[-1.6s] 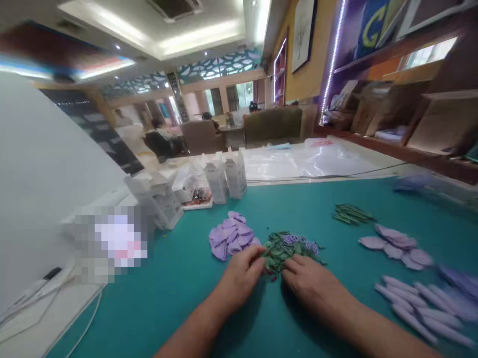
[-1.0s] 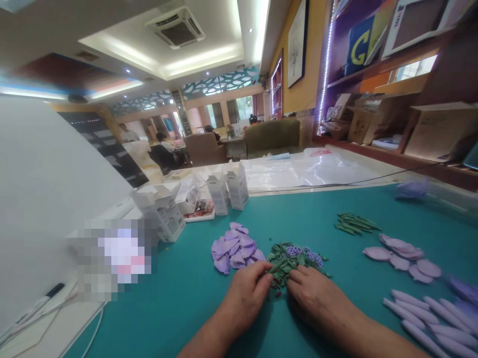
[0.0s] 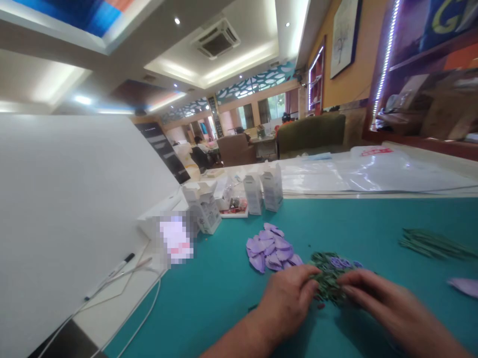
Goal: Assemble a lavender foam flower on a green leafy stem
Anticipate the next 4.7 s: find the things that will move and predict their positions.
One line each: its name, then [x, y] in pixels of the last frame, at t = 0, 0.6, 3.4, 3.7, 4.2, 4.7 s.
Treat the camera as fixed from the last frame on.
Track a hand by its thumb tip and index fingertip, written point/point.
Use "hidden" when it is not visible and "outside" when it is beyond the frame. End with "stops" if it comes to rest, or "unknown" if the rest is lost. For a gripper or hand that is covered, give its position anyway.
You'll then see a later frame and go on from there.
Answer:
long green flower stem: [291, 289] [298, 294] [300, 308] [301, 304] [321, 297] [311, 314]
left hand: [314, 284]/[321, 274] [321, 290]/[331, 288] [337, 304]/[336, 305] [326, 295]/[336, 308] [322, 282]/[333, 284] [325, 284]/[338, 292]
right hand: [340, 288]/[337, 292] [340, 274]/[347, 286] [339, 297]/[343, 314] [340, 276]/[340, 297] [342, 275]/[352, 289] [346, 265]/[356, 285]

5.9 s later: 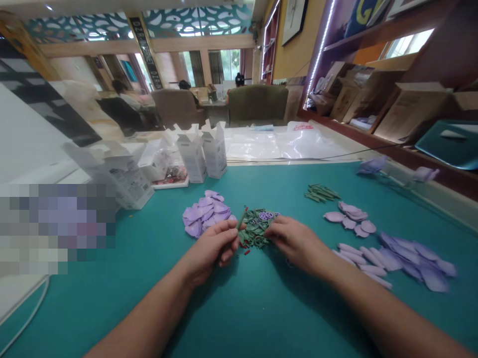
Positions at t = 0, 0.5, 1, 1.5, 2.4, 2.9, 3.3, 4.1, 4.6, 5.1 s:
long green flower stem: [230, 242] [231, 242] [232, 238] [225, 243] [221, 252] [218, 253] [214, 255] [213, 256] [213, 259] [212, 263]
left hand: [242, 230]/[245, 229] [243, 232]/[247, 230] [243, 231]/[244, 230] [239, 235]/[244, 238] [242, 239]/[252, 232] [243, 242]/[251, 243] [244, 245]/[250, 248] [244, 246]/[246, 256] stops
right hand: [273, 235]/[265, 240] [270, 243]/[269, 246] [270, 243]/[268, 245] [270, 238]/[270, 244] [265, 229]/[261, 229] [262, 235]/[257, 234] [260, 238]/[255, 240] [259, 240]/[255, 245] [259, 240]/[255, 247] [256, 243]/[252, 251]

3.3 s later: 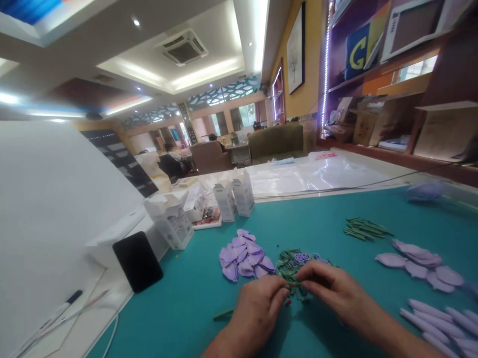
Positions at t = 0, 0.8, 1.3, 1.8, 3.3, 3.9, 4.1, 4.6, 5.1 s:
long green flower stem: [256, 300] [255, 302] [256, 306] [255, 310] stops
left hand: [285, 292]/[293, 296] [286, 292]/[289, 306] [287, 293]/[289, 310] [288, 295]/[292, 310] [290, 296]/[296, 306] [289, 297]/[290, 309] [291, 299]/[289, 311] [291, 302]/[287, 314] [291, 303]/[289, 315]
right hand: [302, 283]/[297, 286] [301, 286]/[297, 292] [301, 286]/[298, 295] [298, 289]/[296, 299] [297, 288]/[302, 302] [298, 287]/[301, 299] [298, 290]/[304, 302] [297, 292]/[305, 308] [295, 294]/[304, 310]

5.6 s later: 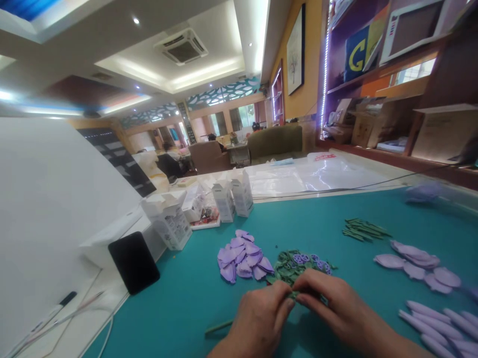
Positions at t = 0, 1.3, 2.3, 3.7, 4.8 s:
left hand: [290, 300]/[292, 307] [280, 292]/[288, 288] [279, 293]/[289, 283] [280, 292]/[289, 282] [282, 298]/[291, 289]
right hand: [297, 293]/[297, 302] [320, 258]/[325, 268] [302, 297]/[301, 308] [302, 289]/[301, 296] [297, 287]/[301, 298]

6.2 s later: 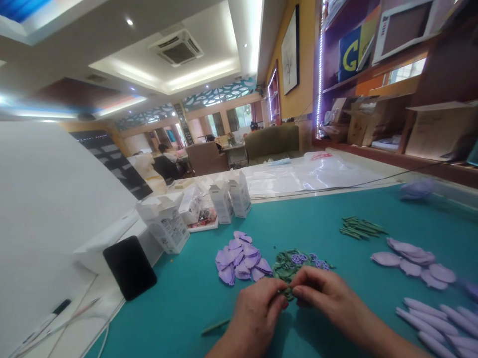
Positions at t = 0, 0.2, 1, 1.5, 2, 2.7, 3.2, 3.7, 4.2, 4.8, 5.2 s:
long green flower stem: [249, 309] [249, 308] [255, 309] [256, 310] [251, 313] [250, 314] [250, 319] [249, 319] [251, 318] [255, 308] [252, 319]
left hand: [282, 299]/[293, 294] [281, 299]/[293, 295] [283, 300]/[293, 294] [284, 299]/[294, 295] [282, 299]/[293, 295] [284, 299]/[295, 294] [284, 299]/[294, 297] [285, 299]/[295, 302] [285, 300]/[295, 301] [279, 294]/[287, 294] [285, 296]/[289, 306]
right hand: [291, 288]/[294, 297] [290, 284]/[295, 292] [288, 282]/[295, 292] [287, 282]/[295, 295] [288, 281]/[296, 295] [288, 280]/[299, 294] [289, 283]/[297, 298] [288, 285]/[298, 300] [288, 283]/[298, 299] [293, 272]/[300, 287] [291, 285]/[301, 296]

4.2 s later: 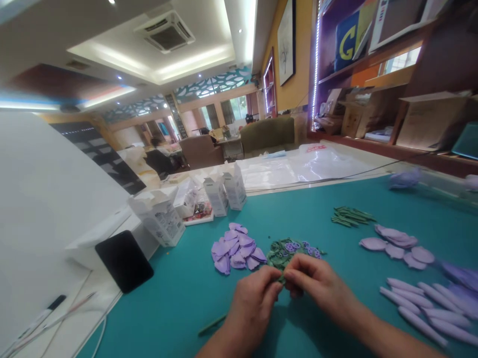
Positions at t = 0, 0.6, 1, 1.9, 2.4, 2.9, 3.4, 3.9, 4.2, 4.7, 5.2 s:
long green flower stem: [245, 303] [249, 294] [247, 304] [256, 292] [253, 281] [245, 295] [241, 298] [241, 300] stops
left hand: [278, 285]/[288, 286] [272, 280]/[280, 280] [278, 281]/[281, 290] [277, 282]/[282, 279] [268, 274]/[275, 264] [269, 276]/[277, 266] [271, 276]/[279, 269] [275, 280]/[282, 277] [276, 281]/[283, 278] [278, 283]/[283, 280] [274, 280]/[282, 276]
right hand: [280, 269]/[290, 284] [285, 259]/[292, 272] [284, 271]/[293, 281] [287, 258]/[290, 272] [309, 242]/[309, 248] [306, 276]/[305, 282] [301, 273]/[297, 276] [291, 268]/[288, 263] [290, 274]/[287, 270] [289, 275]/[286, 281] [286, 274]/[277, 276]

